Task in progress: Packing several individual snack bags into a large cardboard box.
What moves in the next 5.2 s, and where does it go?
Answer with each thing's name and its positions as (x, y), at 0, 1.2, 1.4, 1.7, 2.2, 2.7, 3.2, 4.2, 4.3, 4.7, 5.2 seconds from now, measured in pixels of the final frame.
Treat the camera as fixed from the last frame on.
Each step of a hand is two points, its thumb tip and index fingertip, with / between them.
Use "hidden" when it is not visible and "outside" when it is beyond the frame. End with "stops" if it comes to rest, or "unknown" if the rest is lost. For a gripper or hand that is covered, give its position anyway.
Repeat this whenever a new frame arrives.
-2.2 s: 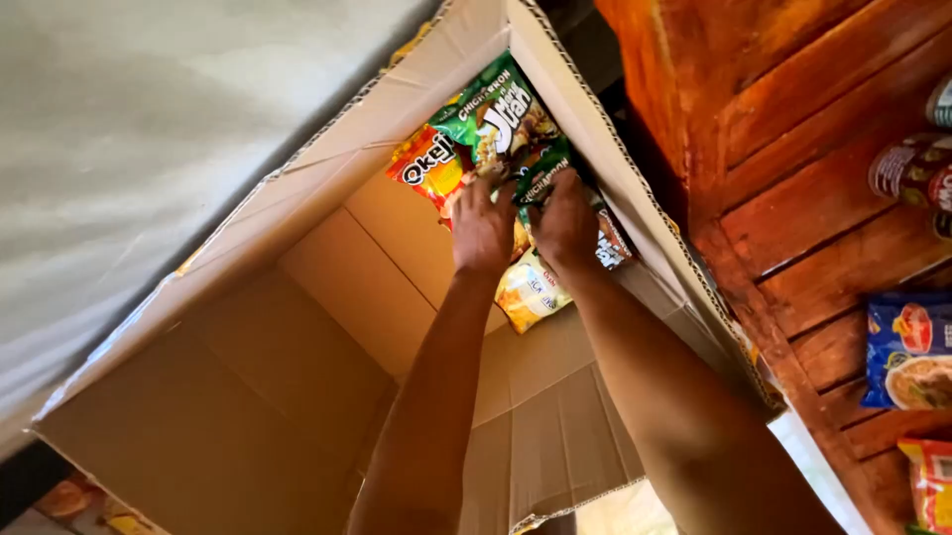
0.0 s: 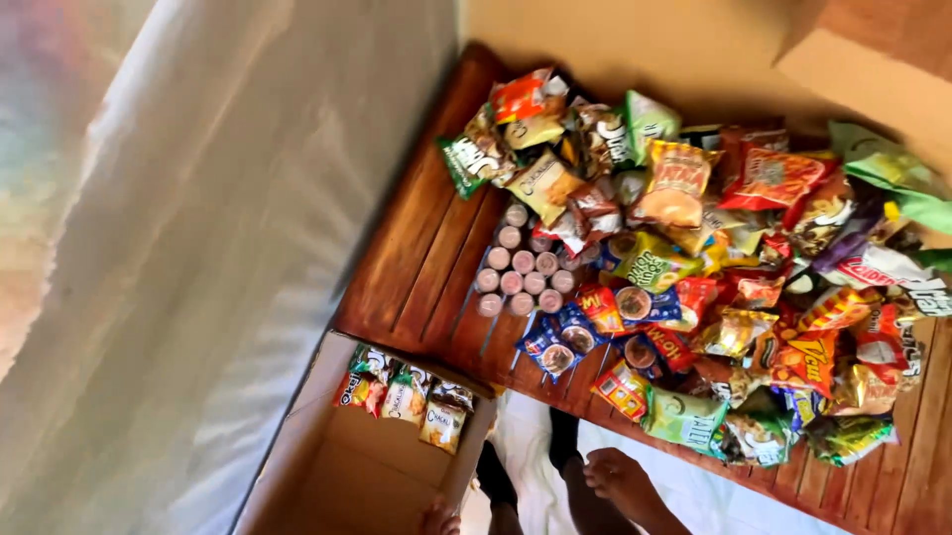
cream Oishi Cracklings bag: hidden hidden (672, 237) (701, 273) (695, 426) outside outside outside outside outside outside
left hand: (432, 481)/(441, 488) (668, 238)/(661, 240) (661, 242)/(655, 241) (661, 258)/(657, 263) (655, 389)/(647, 394) outside outside outside outside outside outside
right hand: (591, 462)/(585, 451) (685, 222)/(681, 238) (680, 241)/(686, 255) (708, 295)/(709, 315) (759, 431)/(725, 428) outside outside outside outside outside outside

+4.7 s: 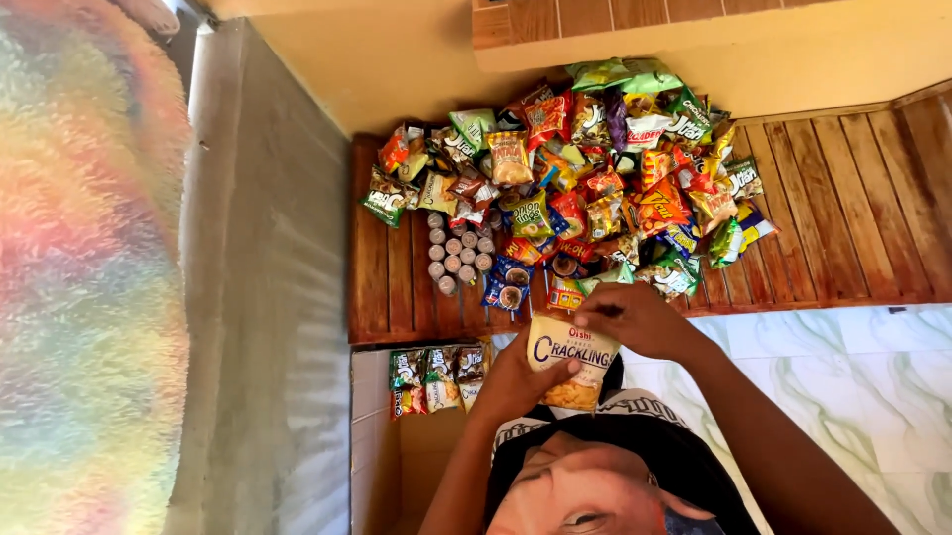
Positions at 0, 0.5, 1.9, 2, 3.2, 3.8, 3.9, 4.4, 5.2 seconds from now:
cream Oishi Cracklings bag: (570, 360) (534, 338) (561, 345) (563, 343) (621, 320) (626, 346) (624, 337) (605, 314) (566, 331)
left hand: (576, 366)/(562, 328) (533, 334)/(530, 317) (553, 373)/(530, 342) (558, 377)/(537, 346) (598, 368)/(599, 352) (593, 316)/(586, 312) (586, 310)/(583, 308) (545, 307)/(567, 306) (515, 342)/(535, 319)
right hand: (580, 318)/(580, 311) (566, 306)/(576, 287) (581, 326)/(577, 324) (586, 318)/(585, 306) (663, 265)/(649, 278) (637, 279)/(618, 289) (641, 285)/(623, 289) (634, 312)/(626, 299) (626, 370)/(587, 365)

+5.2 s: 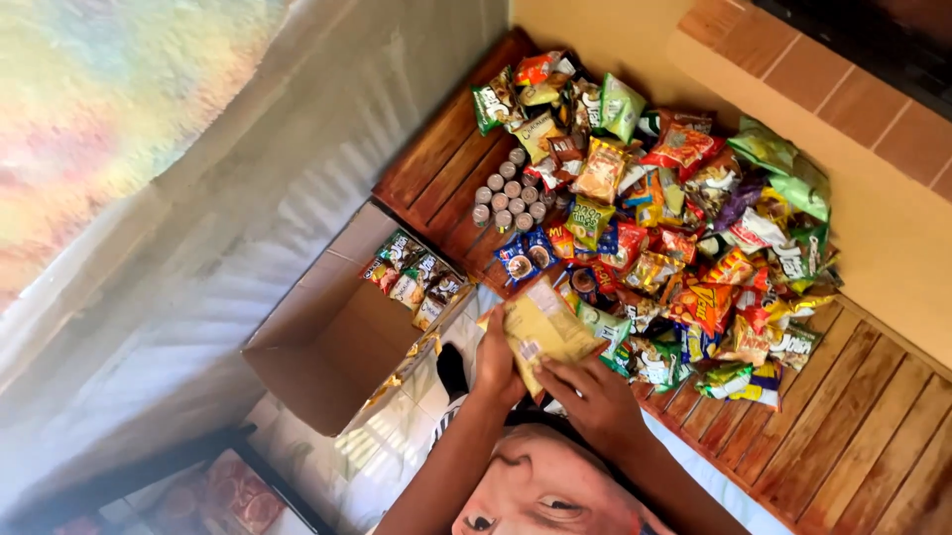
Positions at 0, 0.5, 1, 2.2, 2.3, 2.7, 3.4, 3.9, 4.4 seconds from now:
cream Oishi Cracklings bag: (546, 331) (470, 316) (360, 271) (407, 255) (411, 249) (419, 252) (428, 259) (436, 262) (436, 264)
left hand: (498, 306)/(530, 304) (450, 285)/(478, 283) (354, 269)/(382, 265) (398, 272)/(401, 269) (400, 267)/(403, 264) (424, 266)/(424, 270) (445, 271)/(433, 279) (447, 276)/(440, 283) (439, 274)/(430, 289)
right hand: (563, 400)/(538, 368) (514, 347)/(511, 328) (423, 293)/(436, 273) (418, 264)/(424, 241) (422, 257)/(430, 239) (435, 267)/(445, 255) (443, 266)/(444, 259) (453, 276)/(458, 258) (450, 271)/(455, 256)

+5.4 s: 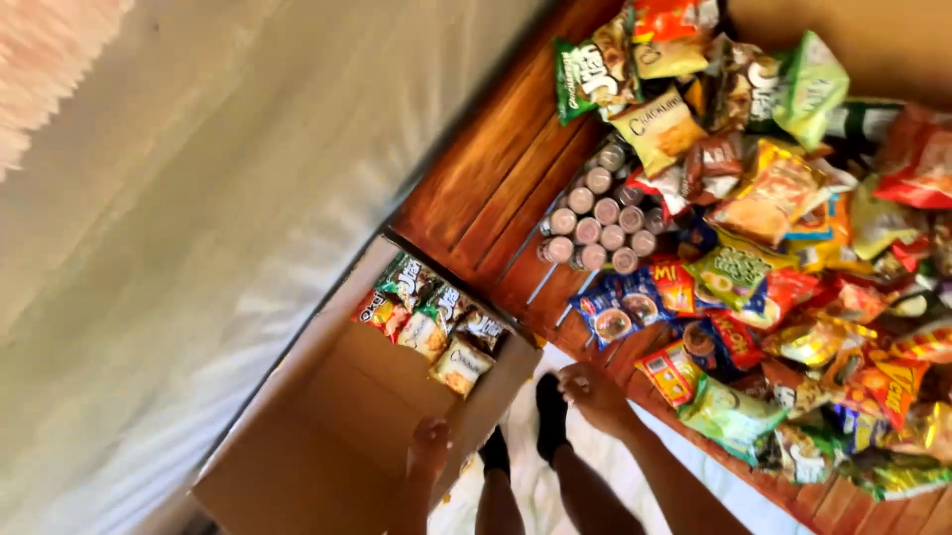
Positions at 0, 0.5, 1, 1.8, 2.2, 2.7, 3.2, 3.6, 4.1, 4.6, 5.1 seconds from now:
cream Oishi Cracklings bag: (659, 129) (659, 129) (659, 129) (627, 123) (628, 147) (650, 482) hidden hidden hidden hidden hidden
left hand: (448, 416)/(448, 412) (496, 392)/(495, 388) (585, 209)/(583, 210) (589, 198)/(583, 194) (573, 234)/(568, 218) (538, 403)/(541, 368) outside outside outside outside outside
right hand: (564, 384)/(560, 375) (581, 364)/(581, 359) (620, 197)/(612, 183) (606, 202)/(622, 179) (610, 200)/(626, 197) (624, 398)/(622, 377) outside outside outside outside outside

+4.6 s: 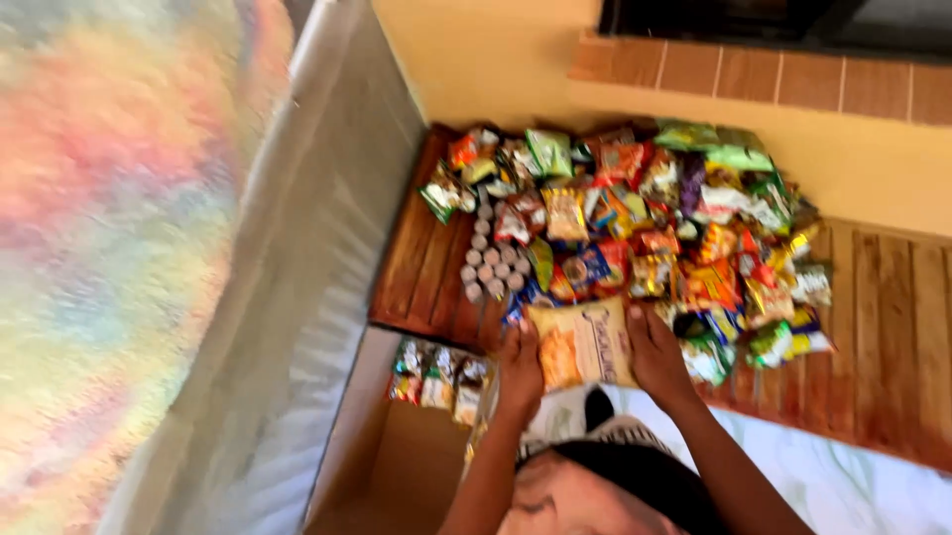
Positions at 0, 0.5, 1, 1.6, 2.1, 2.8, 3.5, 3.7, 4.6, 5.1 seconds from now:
cream Oishi Cracklings bag: (582, 345) (574, 348) (571, 355) (595, 359) (581, 377) (549, 373) (539, 403) (532, 405) (571, 386) (578, 345)
left hand: (526, 326)/(539, 324) (517, 330)/(522, 323) (510, 332)/(525, 323) (553, 382)/(559, 378) (569, 366)/(578, 359) (551, 364)/(550, 352) (507, 367)/(491, 347) (524, 350)/(526, 355) (538, 309)/(554, 321) (529, 332)/(550, 327)
right hand: (635, 313)/(623, 320) (626, 317)/(616, 311) (623, 327)/(607, 325) (624, 308)/(621, 306) (562, 314)/(572, 313) (589, 314)/(580, 316) (565, 397)/(563, 383) (559, 396)/(556, 381) (613, 396)/(594, 393) (612, 374)/(603, 378)

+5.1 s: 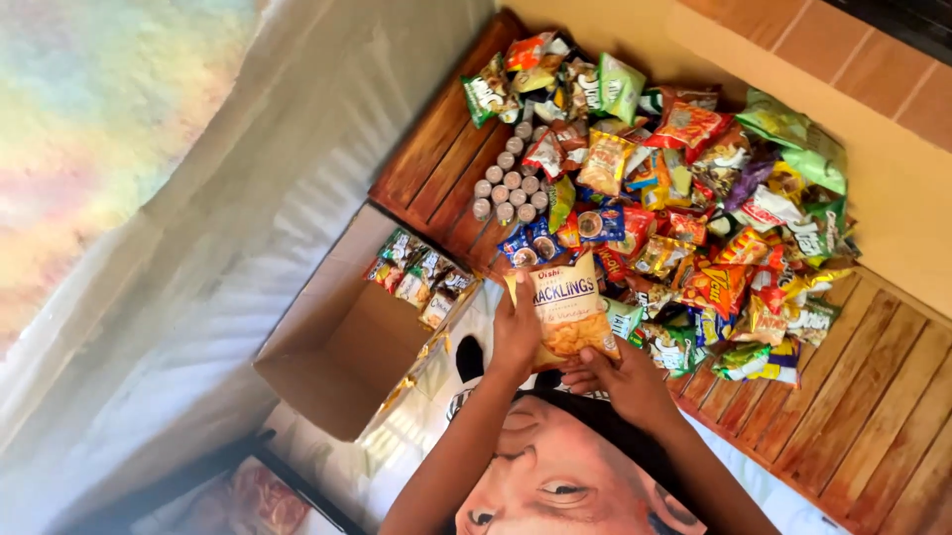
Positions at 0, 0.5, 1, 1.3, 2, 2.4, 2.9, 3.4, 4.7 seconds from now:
cream Oishi Cracklings bag: (565, 311) (541, 331) (501, 363) (455, 339) (429, 252) (433, 243) (442, 236) (450, 234) (393, 287)
left hand: (520, 278)/(545, 281) (500, 301)/(513, 304) (463, 322)/(467, 332) (419, 314)/(423, 319) (405, 238)/(408, 243) (413, 241)/(422, 245) (435, 241)/(438, 248) (450, 246)/(445, 246) (416, 358)/(420, 370)
right hand: (588, 351)/(577, 350) (571, 350)/(565, 310) (496, 329)/(500, 317) (462, 314)/(465, 316) (421, 218)/(435, 229) (438, 229)/(444, 227) (446, 231)/(450, 224) (452, 236)/(446, 222) (517, 318)/(514, 317)

